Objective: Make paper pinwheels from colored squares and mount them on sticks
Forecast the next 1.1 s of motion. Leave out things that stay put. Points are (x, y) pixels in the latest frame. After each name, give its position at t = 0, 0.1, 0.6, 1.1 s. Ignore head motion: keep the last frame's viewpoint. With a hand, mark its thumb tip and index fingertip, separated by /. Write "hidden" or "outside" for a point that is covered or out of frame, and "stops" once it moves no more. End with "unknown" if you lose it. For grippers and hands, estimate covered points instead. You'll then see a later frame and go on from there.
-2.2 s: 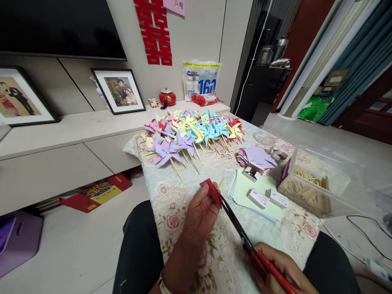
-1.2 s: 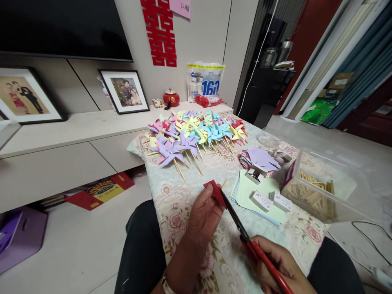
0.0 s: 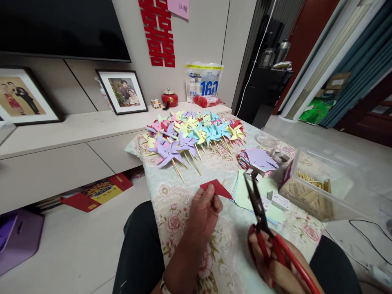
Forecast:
red-handled scissors: (267, 234) (274, 222) (267, 200) (265, 199)
red paper square: (217, 188) (220, 189) (231, 197) (234, 213)
left hand: (216, 186)/(212, 191) (223, 188)/(221, 191) (235, 199)/(236, 194) (223, 187)/(230, 190)
right hand: (270, 263)/(255, 245) (259, 246)/(254, 232) (247, 205)/(248, 194) (254, 207)/(245, 198)

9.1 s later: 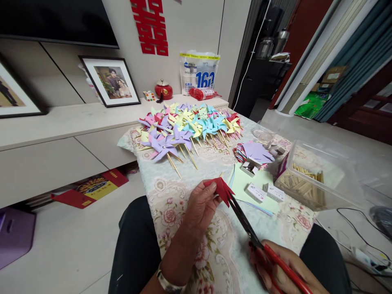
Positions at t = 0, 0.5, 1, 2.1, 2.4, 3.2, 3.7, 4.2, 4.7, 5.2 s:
red-handled scissors: hidden hidden hidden (256, 241) (257, 241) (257, 218) (258, 203) stops
red paper square: (221, 189) (221, 189) (220, 188) (220, 188) (221, 188) (214, 162) (224, 165) (229, 159) (228, 160) (221, 164)
left hand: (228, 202)/(222, 185) (223, 204)/(220, 187) (219, 202)/(218, 185) (222, 201)/(218, 187) (220, 201)/(219, 186) (212, 160)/(205, 157) (222, 161)/(218, 159) (225, 161)/(225, 159) (225, 162)/(226, 161) (228, 167)/(224, 163)

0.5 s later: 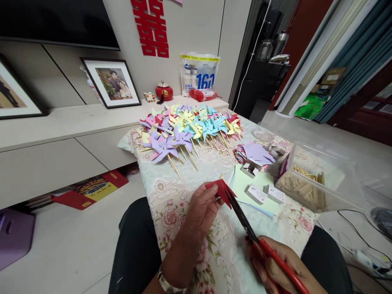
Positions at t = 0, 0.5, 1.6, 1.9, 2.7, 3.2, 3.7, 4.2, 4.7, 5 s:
red-handled scissors: hidden hidden (257, 243) (258, 243) (259, 221) (259, 205) stops
red paper square: (222, 190) (221, 190) (221, 190) (222, 190) (215, 164) (225, 167) (229, 160) (229, 161) (221, 166) (218, 165)
left hand: (224, 205)/(220, 189) (220, 203)/(219, 187) (223, 203)/(219, 188) (221, 203)/(219, 188) (213, 161)/(206, 158) (223, 162)/(219, 161) (226, 163)/(225, 161) (225, 164)/(226, 162) (229, 168)/(224, 165) (223, 172)/(220, 166)

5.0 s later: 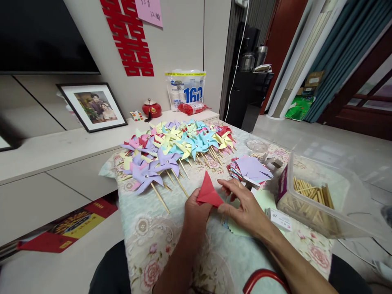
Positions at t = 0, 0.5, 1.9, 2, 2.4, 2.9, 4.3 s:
red paper square: (209, 193) (215, 191) (218, 195) (218, 196) (216, 195) (225, 202) (217, 187)
left hand: (216, 201)/(212, 192) (219, 196)/(213, 189) (223, 198)/(220, 196) (222, 197)/(220, 197) (223, 196)/(224, 188) (229, 203)/(226, 196) (206, 187)/(211, 185)
right hand: (216, 205)/(215, 182) (227, 192)/(225, 174) (229, 188)/(227, 175) (228, 191)/(226, 175) (226, 194)/(224, 177) (228, 192)/(228, 173) (227, 193)/(225, 176)

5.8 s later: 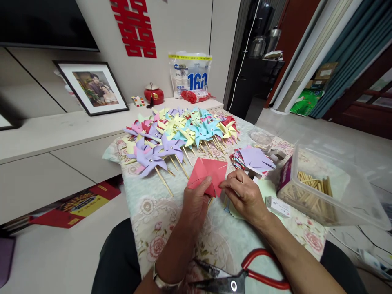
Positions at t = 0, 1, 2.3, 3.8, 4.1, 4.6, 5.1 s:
red paper square: (208, 176) (215, 177) (217, 180) (217, 179) (218, 181) (228, 190) (227, 191)
left hand: (214, 176)/(210, 172) (219, 181)/(218, 192) (221, 183)/(222, 191) (224, 185)/(224, 190) (222, 186)/(223, 190) (228, 194)/(227, 203) (228, 197)/(226, 202)
right hand: (226, 185)/(219, 188) (227, 185)/(226, 192) (236, 176)/(234, 173) (224, 184)/(227, 194) (228, 181)/(228, 178) (233, 182)/(231, 160) (227, 192)/(228, 160)

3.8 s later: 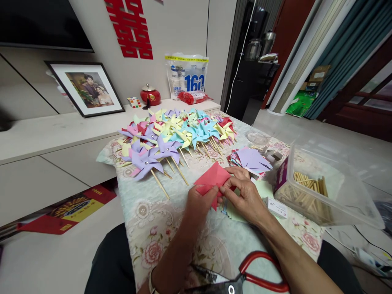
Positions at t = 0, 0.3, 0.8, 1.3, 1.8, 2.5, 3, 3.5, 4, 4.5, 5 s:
red paper square: (214, 181) (215, 182) (225, 192) (224, 193) (223, 182) (205, 179) (207, 178) (212, 181) (214, 181) stops
left hand: (221, 187)/(221, 192) (219, 188)/(220, 192) (225, 196)/(224, 205) (225, 199)/(223, 204) (228, 188)/(226, 177) (208, 180)/(207, 172) (212, 181)/(209, 176) (217, 185)/(213, 183) (220, 190)/(215, 184) stops
right hand: (221, 186)/(224, 196) (224, 183)/(225, 180) (230, 184)/(228, 161) (224, 194)/(225, 161) (226, 180)/(235, 159) (229, 183)/(226, 178) (223, 191)/(218, 195) (224, 188)/(224, 194) stops

